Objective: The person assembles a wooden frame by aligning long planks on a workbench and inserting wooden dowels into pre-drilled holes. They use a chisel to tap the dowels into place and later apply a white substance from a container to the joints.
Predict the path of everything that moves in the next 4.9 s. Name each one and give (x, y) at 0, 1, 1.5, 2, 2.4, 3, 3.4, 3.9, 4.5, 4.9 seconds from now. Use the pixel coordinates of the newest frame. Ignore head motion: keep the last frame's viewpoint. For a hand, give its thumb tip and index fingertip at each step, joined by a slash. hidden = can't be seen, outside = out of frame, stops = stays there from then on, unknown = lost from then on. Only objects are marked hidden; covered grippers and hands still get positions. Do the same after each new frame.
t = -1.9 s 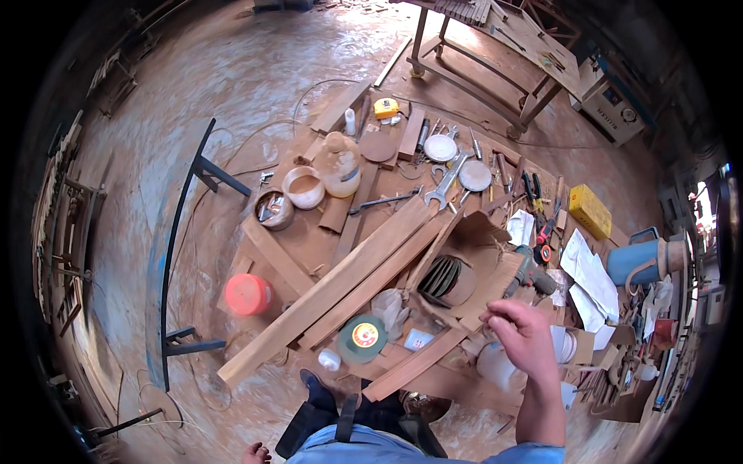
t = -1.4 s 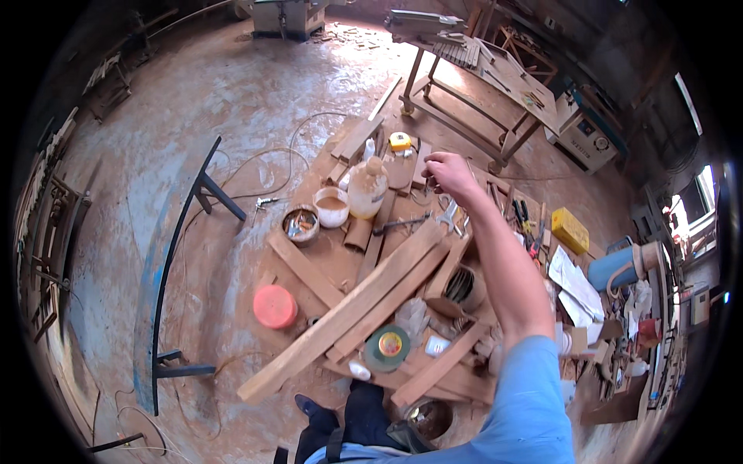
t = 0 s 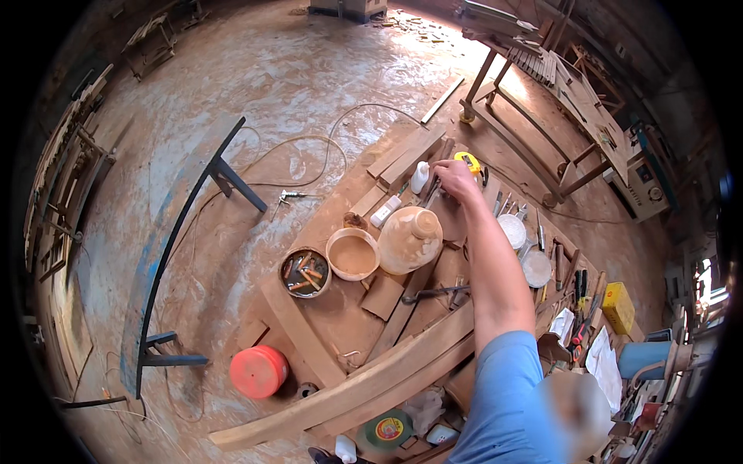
wood-handled chisel: (439, 174) outside hidden hidden hidden hidden hidden hidden hidden hidden
right hand: (437, 167)/(433, 165) outside/(157, 454) unknown

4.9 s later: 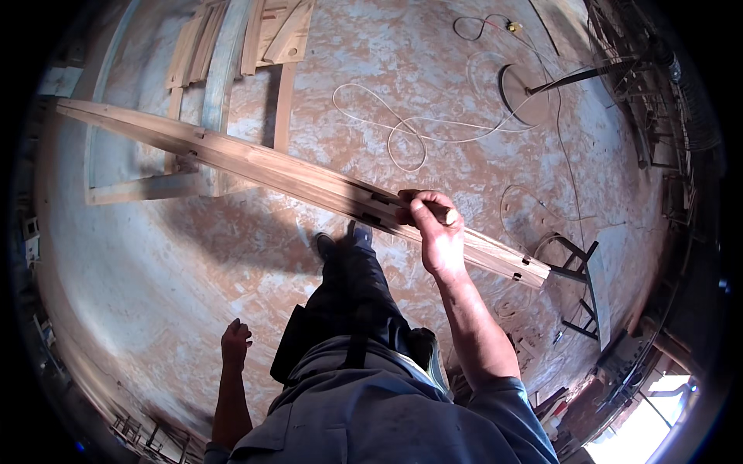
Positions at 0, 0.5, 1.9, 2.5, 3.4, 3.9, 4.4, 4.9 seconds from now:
wood-handled chisel: (421, 209) (429, 212) (402, 217) (366, 196) (185, 136) (184, 127) (178, 129) (169, 161)
cigarette: hidden hidden hidden (236, 316) (151, 95) (159, 96) stops
right hand: (413, 202)/(409, 199) (446, 206)/(440, 205) (386, 221)/(392, 216) (354, 204)/(366, 192) (180, 117)/(186, 135) (178, 114)/(184, 130) (164, 132)/(176, 138) (159, 164)/(170, 162)

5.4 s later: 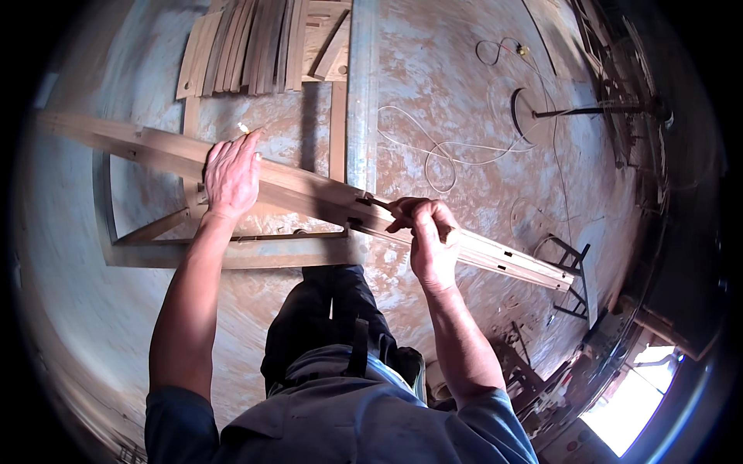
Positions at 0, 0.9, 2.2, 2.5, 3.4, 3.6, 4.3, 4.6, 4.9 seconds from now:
wood-handled chisel: (401, 212) (379, 273) (461, 275) (459, 274) (455, 274) (454, 272) (469, 293) (467, 276) (293, 237)
cigarette: (244, 129) (226, 124) (219, 118) (219, 118) hidden hidden (163, 139) (111, 185) (91, 200)
left hand: (254, 155)/(256, 130) (236, 147)/(236, 126) (220, 129)/(220, 121) (219, 117)/(218, 119) (227, 107)/(218, 116) (226, 110)/(218, 116) (178, 160)/(173, 138) (129, 197)/(119, 180) (105, 210)/(97, 194)
right hand: (414, 209)/(410, 215) (358, 276)/(371, 272) (475, 266)/(468, 256) (476, 262)/(468, 255) (479, 259)/(470, 253) (479, 259)/(470, 253) (501, 288)/(482, 287) (504, 277)/(481, 275) (317, 237)/(314, 230)

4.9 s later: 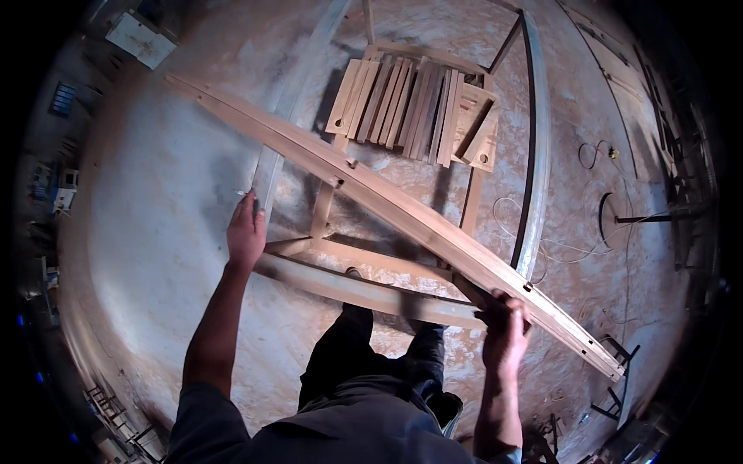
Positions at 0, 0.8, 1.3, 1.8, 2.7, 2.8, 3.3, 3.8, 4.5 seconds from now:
wood-handled chisel: (493, 304) (371, 188) (360, 175) (353, 175) (351, 183) (360, 184) (377, 187) (375, 174) (353, 154)
cigarette: (243, 193) (280, 117) (282, 116) stops
left hand: (258, 211)/(252, 190) (293, 140)/(289, 116) stops
right hand: (516, 307)/(509, 302) (361, 210)/(365, 187) (351, 189)/(355, 174) (345, 189)/(348, 176) (346, 197)/(343, 181) (356, 197)/(352, 182) (375, 203)/(369, 190) (372, 167)/(378, 171) (341, 138)/(349, 154)

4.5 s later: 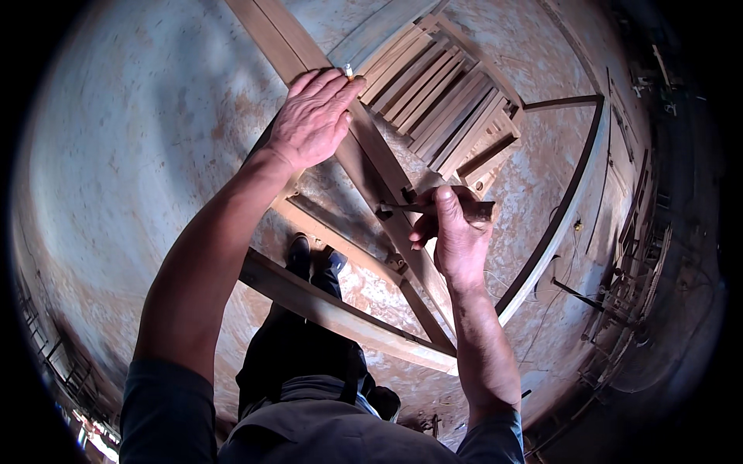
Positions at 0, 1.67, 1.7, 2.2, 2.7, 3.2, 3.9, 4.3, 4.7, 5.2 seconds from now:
wood-handled chisel: (441, 209) (370, 250) (366, 255) (383, 254) (393, 261) (378, 248) (306, 100) outside outside outside
cigarette: (349, 72) (349, 72) (348, 71) (346, 73) (339, 73) (362, 86) outside outside stops
left hand: (343, 114)/(360, 80) (341, 112)/(361, 79) (340, 112)/(360, 79) (339, 113)/(359, 78) (334, 111)/(349, 77) (362, 133)/(369, 91) (209, 12)/outside outside stops
right hand: (442, 185)/(429, 198) (353, 241)/(372, 247) (350, 253)/(366, 253) (366, 258)/(375, 255) (371, 256)/(379, 245) (371, 236)/(375, 232) (313, 70)/(303, 91) outside outside outside

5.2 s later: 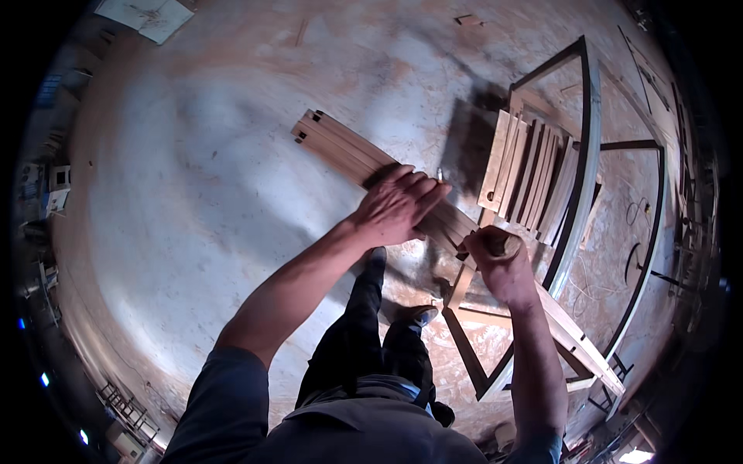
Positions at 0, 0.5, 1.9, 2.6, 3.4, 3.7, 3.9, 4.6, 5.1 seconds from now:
wood-handled chisel: (488, 247) (472, 254) (487, 278) (481, 275) (503, 266) (487, 274) (493, 272) (493, 264) (516, 233)
cigarette: (441, 177) (440, 174) (434, 173) (432, 173) (423, 171) stops
right hand: (468, 241)/(469, 247) (450, 253)/(457, 251) (469, 271)/(479, 264) (468, 280)/(475, 277) (488, 272)/(490, 258) (485, 282)/(481, 270) (486, 283)/(484, 275) (483, 266)/(479, 260) (500, 241)/(498, 239)

